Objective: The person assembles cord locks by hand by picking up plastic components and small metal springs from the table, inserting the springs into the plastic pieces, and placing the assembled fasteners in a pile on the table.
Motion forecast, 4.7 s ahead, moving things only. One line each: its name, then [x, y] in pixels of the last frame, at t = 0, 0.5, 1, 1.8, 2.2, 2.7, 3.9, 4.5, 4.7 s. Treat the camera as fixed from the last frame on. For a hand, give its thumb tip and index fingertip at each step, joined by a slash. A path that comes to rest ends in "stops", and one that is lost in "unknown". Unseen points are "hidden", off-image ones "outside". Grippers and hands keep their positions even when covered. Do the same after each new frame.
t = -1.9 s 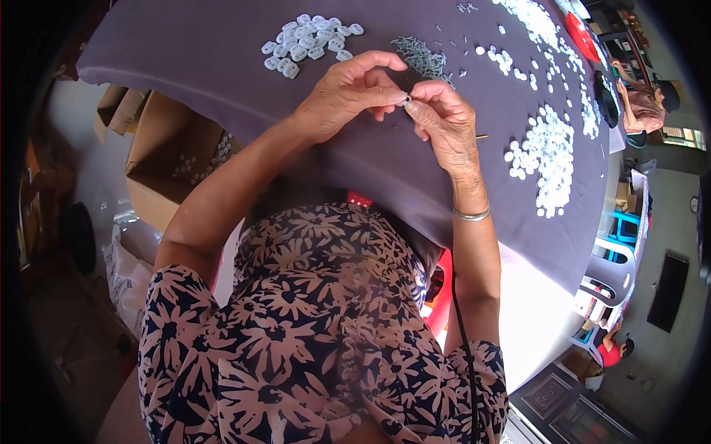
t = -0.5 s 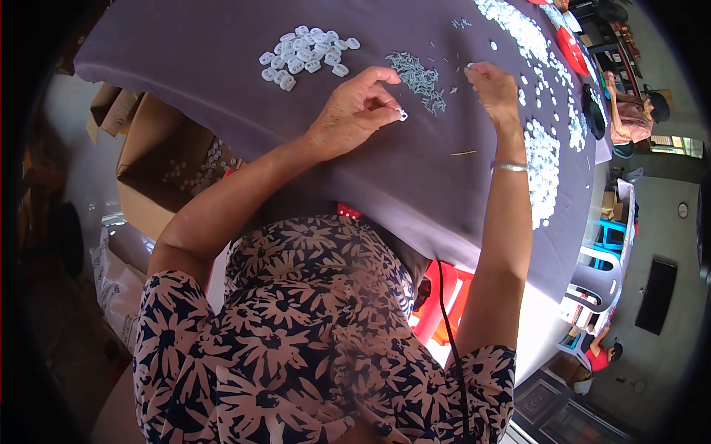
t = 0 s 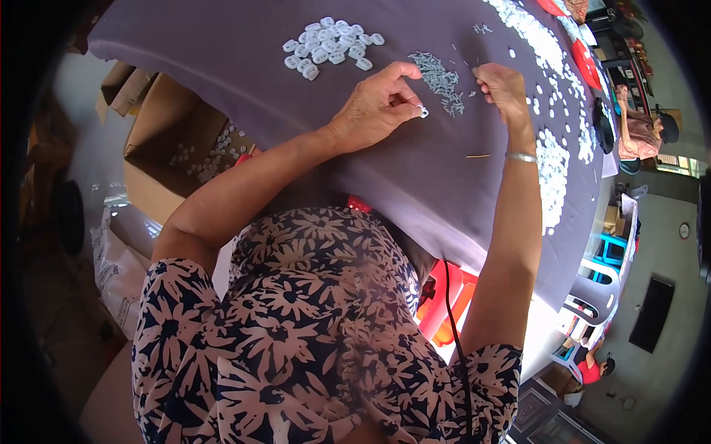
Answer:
small white plastic plunger: [423, 112] [423, 108] [421, 107] [417, 104] [414, 100] [412, 101] [421, 109] stops
small metal spring: hidden [428, 100] [421, 101] [417, 99] [416, 95] [415, 94] [418, 103] stops
left hand: [417, 109]/[419, 79] [416, 106]/[414, 71] [415, 105]/[412, 69] [411, 99]/[404, 67] [412, 98]/[409, 66] [409, 100]/[408, 71] [413, 103]/[415, 74] stops
right hand: [473, 72]/[474, 76] [434, 93]/[431, 91] [427, 97]/[423, 95] [426, 97]/[422, 94] [423, 101]/[418, 102] [466, 90]/[462, 87] [437, 94]/[432, 87] [436, 95]/[434, 85] [432, 98]/[431, 89]

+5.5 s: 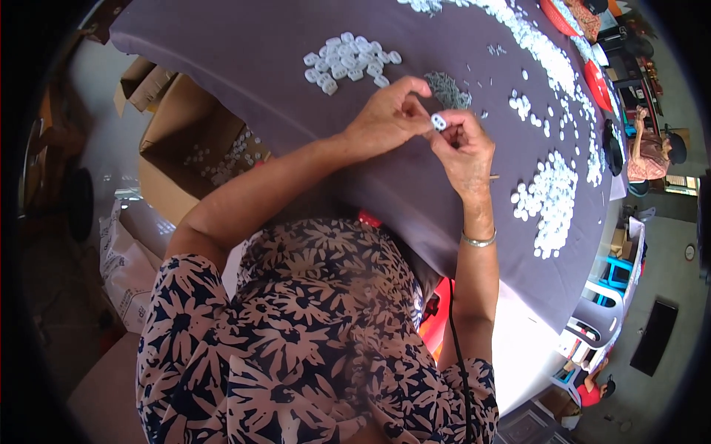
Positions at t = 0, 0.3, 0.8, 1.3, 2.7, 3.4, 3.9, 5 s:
white plastic cord lock housing: [439, 121] [439, 127] [434, 133] hidden hidden [366, 84] stops
left hand: [430, 122]/[431, 98] [436, 128]/[437, 109] [433, 131]/[440, 118] [417, 137]/[440, 131] [375, 72]/[380, 67] [418, 102]/[399, 131] [424, 109]/[397, 138] [418, 116]/[426, 86]
right hand: [432, 129]/[440, 121] [431, 133]/[439, 123] [420, 139]/[435, 126] [410, 150]/[426, 144] [441, 124]/[454, 138] [566, 121]/[553, 139] [511, 92]/[515, 91] [432, 114]/[429, 109]

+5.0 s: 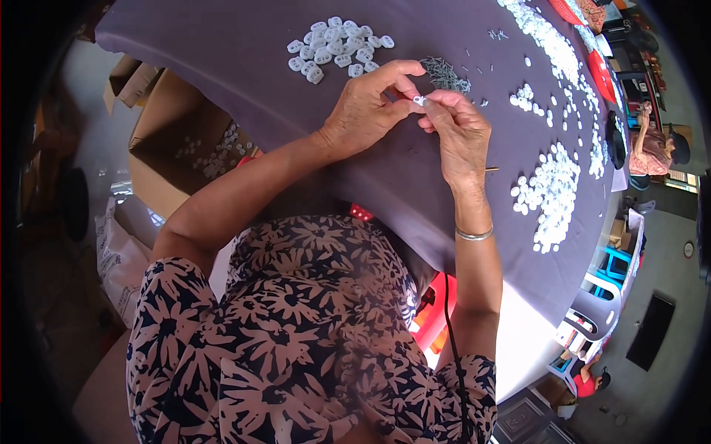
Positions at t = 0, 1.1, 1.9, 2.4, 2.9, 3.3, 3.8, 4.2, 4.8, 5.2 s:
small white plastic plunger: [420, 101] [422, 108] stops
left hand: [414, 104]/[422, 72] [417, 106]/[421, 78] [416, 105]/[422, 76] [415, 106]/[420, 75] [412, 107]/[412, 77] [414, 107]/[416, 80] [413, 110]/[416, 86] stops
right hand: [429, 102]/[426, 96] [478, 68]/[482, 69] [434, 96]/[429, 92] [430, 99]/[426, 94] [419, 100]/[424, 103] [444, 90]/[438, 96] [556, 112]/[555, 111] [512, 101]/[517, 99] [523, 115]/[521, 113] [528, 110]/[524, 104]

